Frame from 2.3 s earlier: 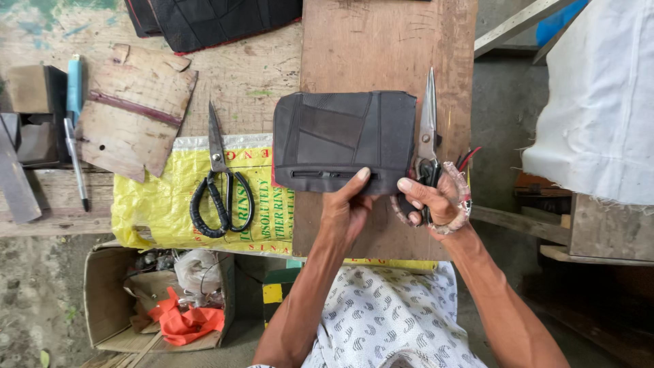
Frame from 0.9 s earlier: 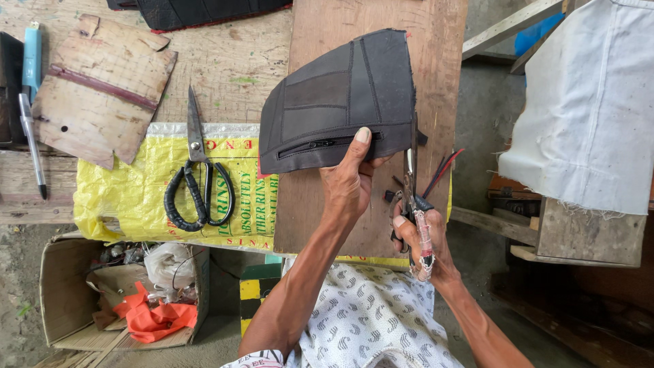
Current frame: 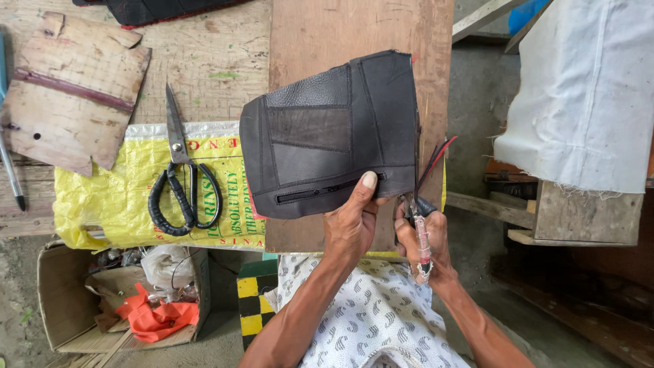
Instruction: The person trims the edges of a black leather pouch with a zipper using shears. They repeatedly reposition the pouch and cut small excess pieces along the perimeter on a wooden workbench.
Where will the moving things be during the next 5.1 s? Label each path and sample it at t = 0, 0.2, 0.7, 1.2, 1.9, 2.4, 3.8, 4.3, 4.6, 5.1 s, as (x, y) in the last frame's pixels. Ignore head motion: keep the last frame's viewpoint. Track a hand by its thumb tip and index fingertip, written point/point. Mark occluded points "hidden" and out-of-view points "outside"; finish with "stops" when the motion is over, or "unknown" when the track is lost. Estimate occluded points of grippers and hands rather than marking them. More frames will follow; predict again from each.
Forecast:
black leather zipper pouch: (332, 138) (338, 145) (356, 174) (351, 168) (360, 177) (360, 176) (308, 114) (312, 118) (330, 109) (346, 120)
shears with cloth-wrapped handles: (416, 197) (416, 203) (431, 214) (424, 210) (436, 211) (433, 205) (450, 194) (434, 201) (427, 215) (415, 214)
left hand: (368, 179)/(369, 169) (369, 187)/(374, 180) (381, 213)/(387, 211) (378, 209)/(383, 204) (381, 222)/(392, 219) (381, 218)/(386, 217) (294, 179)/(277, 162) (324, 166)/(314, 151) (350, 156)/(352, 147) (378, 164)/(376, 151)
right hand: (398, 221)/(396, 224) (398, 225)/(397, 230) (407, 234)/(402, 242) (400, 237)/(395, 235) (405, 237)/(403, 238) (401, 229)/(403, 231) (440, 219)/(427, 223) (410, 220)/(417, 243) (404, 237)/(407, 249) (400, 245)/(398, 245)

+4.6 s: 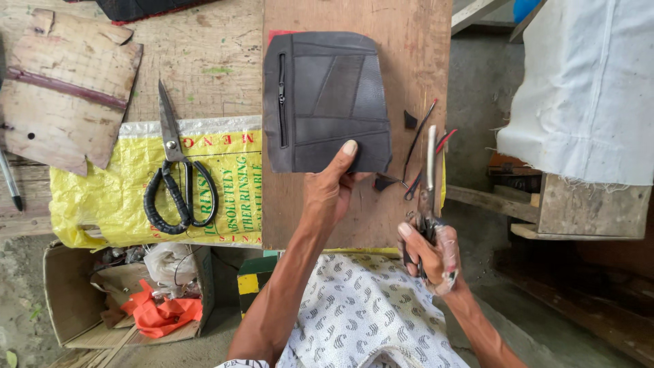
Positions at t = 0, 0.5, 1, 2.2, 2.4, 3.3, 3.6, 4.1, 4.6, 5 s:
black leather zipper pouch: (327, 102) (343, 113) (341, 114) (343, 130) (343, 137) (343, 141) (343, 141) (353, 151) (350, 155) (341, 151)
shears with cloth-wrapped handles: (426, 208) (414, 207) (410, 203) (414, 208) (414, 211) (415, 207) (406, 213) (415, 211) (438, 160) (437, 159)
left hand: (348, 149)/(350, 141) (376, 157)/(374, 144) (373, 156)/(370, 144) (372, 188)/(377, 183) (374, 189)/(376, 182) (382, 230)/(386, 225) (324, 178)/(299, 148) (341, 164)/(324, 126) (348, 102)/(348, 45) (331, 227)/(322, 221)
right hand: (404, 230)/(406, 242) (399, 238)/(397, 239) (397, 237)/(398, 239) (398, 236)/(395, 240) (399, 240)/(397, 244) (399, 229)/(411, 254) (396, 234)/(411, 256) (396, 238)/(404, 257) (413, 179)/(428, 187) (418, 176)/(428, 188)

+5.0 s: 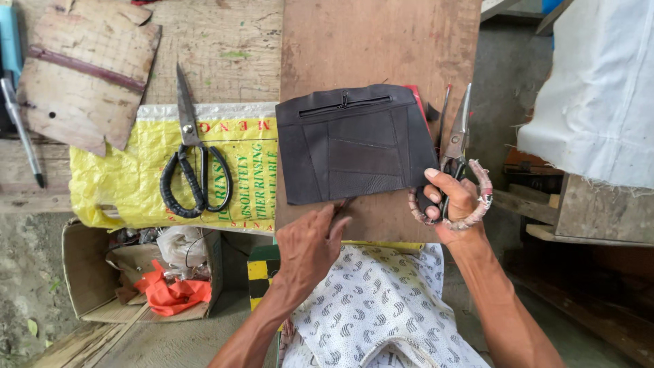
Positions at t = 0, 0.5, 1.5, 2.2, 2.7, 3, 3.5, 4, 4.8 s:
black leather zipper pouch: (354, 143) (349, 146) (347, 102) (353, 107) (325, 111) (331, 124) (337, 120) (345, 126) (339, 125)
shears with cloth-wrapped handles: (453, 154) (447, 160) (426, 195) (450, 191) (449, 198) (421, 211) (433, 201) (421, 216) (424, 216)
left hand: (341, 220)/(331, 213) (385, 225)/(389, 198) (379, 150)/(382, 145) (358, 121)/(346, 87) (311, 125)/(304, 94) (313, 142)/(307, 115) (314, 144)/(306, 116) (323, 152)/(316, 129) (322, 154)/(316, 134)
right hand: (432, 171)/(441, 184) (425, 178)/(438, 198) (410, 222)/(409, 223) (435, 213)/(434, 223) (428, 219)/(428, 228) (410, 237)/(403, 242) (420, 228)/(411, 228) (401, 243)/(399, 243) (408, 240)/(406, 242)

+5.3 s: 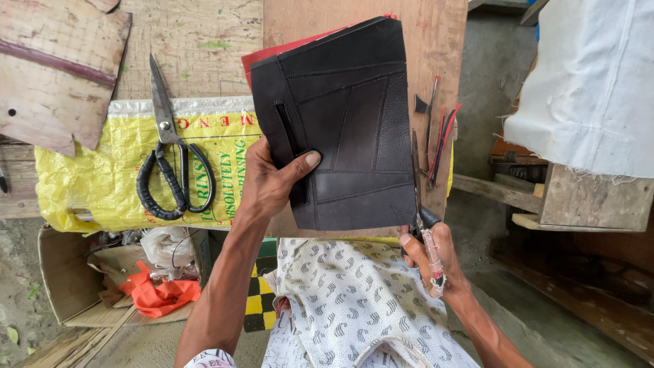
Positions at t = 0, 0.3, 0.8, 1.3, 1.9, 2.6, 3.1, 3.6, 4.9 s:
black leather zipper pouch: (336, 127) (335, 127) (337, 130) (338, 135) (343, 137) (354, 161) (358, 165) (355, 171) (351, 192)
shears with cloth-wrapped handles: (419, 211) (418, 210) (419, 212) (419, 213) (423, 215) (427, 211) (429, 213) (425, 211) (420, 194)
left hand: (317, 157)/(312, 141) (317, 156)/(311, 135) (318, 159)/(311, 136) (320, 160)/(315, 138) (320, 163)/(316, 144) (328, 182)/(323, 166) (332, 185)/(328, 170) (331, 189)/(326, 170) (323, 200)/(323, 175)
right hand: (402, 236)/(405, 239) (404, 237)/(404, 244) (405, 239)/(402, 248) (394, 239)/(396, 242) (406, 241)/(404, 257) (412, 235)/(406, 232) (414, 235)/(408, 238) (410, 237)/(404, 243) (404, 219)/(408, 228)

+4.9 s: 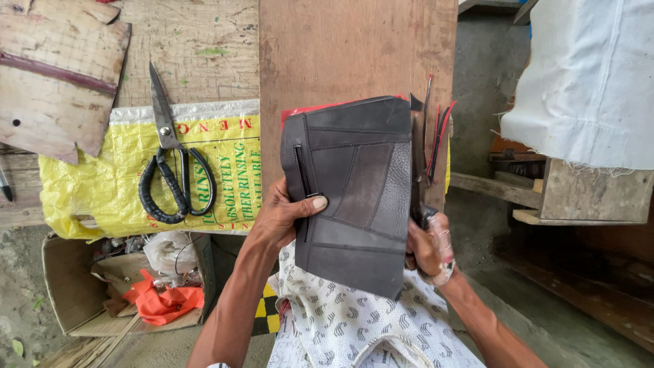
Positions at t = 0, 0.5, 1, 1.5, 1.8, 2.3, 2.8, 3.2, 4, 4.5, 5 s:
black leather zipper pouch: (349, 192) (343, 192) (354, 203) (353, 200) (353, 200) (318, 187) (303, 104) (311, 120) (284, 78) stops
shears with cloth-wrapped handles: (418, 192) (414, 201) (419, 195) (418, 190) (418, 192) (424, 157) (395, 122) (408, 114) (398, 123) (413, 124) (413, 124)
black-handled shears: (169, 143) (169, 143) (169, 143) (169, 143) (169, 143) (169, 143) (169, 143) (169, 143) (169, 143) (164, 146) (383, 146)
left hand: (321, 201)/(321, 176) (318, 201)/(317, 175) (328, 213)/(327, 190) (327, 212)/(326, 189) (326, 211)/(323, 186) (292, 205)/(286, 166) (256, 178)/(231, 155) (247, 170)/(232, 143) (290, 151)/(295, 147) (184, 175)/(160, 170) (381, 204)/(376, 178)
right hand: (404, 218)/(408, 227) (415, 236)/(406, 239) (409, 225)/(404, 219) (404, 224)/(398, 216) (403, 223)/(397, 219) (421, 174)/(425, 176) (395, 145)/(402, 127) (370, 135)/(365, 120) (399, 135)/(400, 119) (380, 173)/(379, 160) (401, 190)/(399, 171)

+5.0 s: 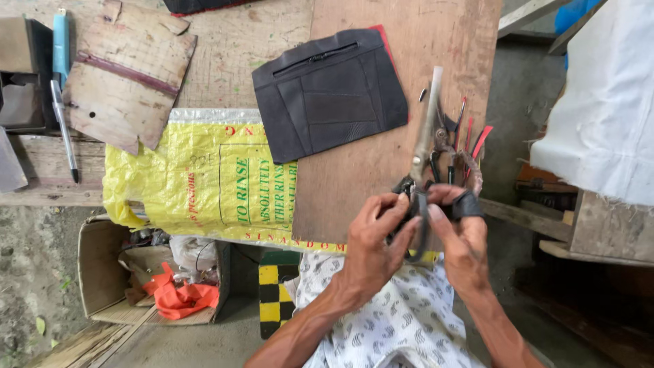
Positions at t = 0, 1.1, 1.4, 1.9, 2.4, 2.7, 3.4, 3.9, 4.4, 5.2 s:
black leather zipper pouch: (330, 94) (330, 94) (375, 154) (370, 165) (372, 180) (370, 178) (366, 154) (364, 154) (374, 165) (356, 165)
black-handled shears: (419, 172) (460, 207) (456, 210) (487, 154) (473, 189) (445, 211) (439, 219) (438, 221) (445, 220) (501, 160)
left hand: (413, 226)/(411, 201) (288, 186)/(263, 201) (353, 156)/(324, 121) (350, 157)/(341, 109) (356, 183)/(350, 151) (352, 181)/(347, 154) (343, 168)/(333, 146) (342, 172)/(332, 145) (352, 179)/(343, 142) (295, 143)/(321, 125)
right hand: (431, 216)/(429, 197) (428, 235)/(434, 246) (426, 232)/(429, 245) (454, 179)/(443, 183) (442, 211)/(430, 214) (423, 244)/(417, 236) (414, 250)/(414, 258) (424, 250)/(424, 261) (424, 246)/(419, 251) (453, 172)/(455, 181)

